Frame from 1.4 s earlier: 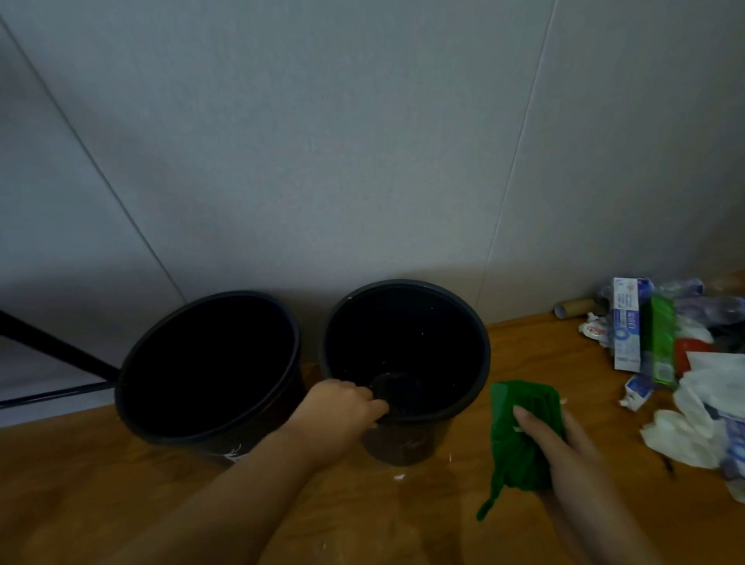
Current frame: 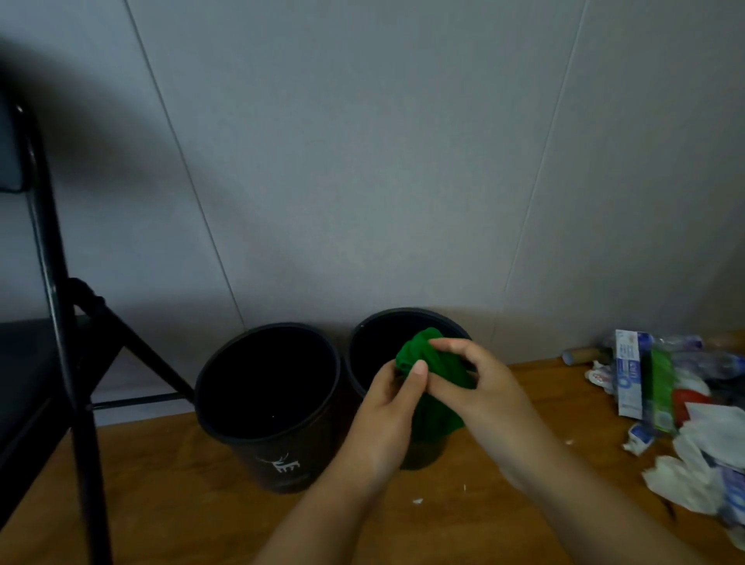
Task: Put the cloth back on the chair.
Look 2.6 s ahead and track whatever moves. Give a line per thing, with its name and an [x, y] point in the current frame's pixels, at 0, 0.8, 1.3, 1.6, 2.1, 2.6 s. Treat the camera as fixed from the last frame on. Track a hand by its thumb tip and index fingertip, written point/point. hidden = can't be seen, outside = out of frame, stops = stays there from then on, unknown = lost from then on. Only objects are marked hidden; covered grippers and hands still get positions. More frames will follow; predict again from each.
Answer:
green folded cloth: [434, 382] [359, 390] [328, 412] [265, 426] [127, 453] outside
left hand: [424, 364]/[431, 357] [307, 371]/[320, 363] [261, 385]/[284, 398] [186, 414]/[226, 419] [65, 488]/[64, 474] outside
right hand: [419, 368]/[427, 336] [426, 337]/[407, 348] [365, 358]/[363, 362] [304, 380]/[295, 367] [192, 378]/[191, 349] outside

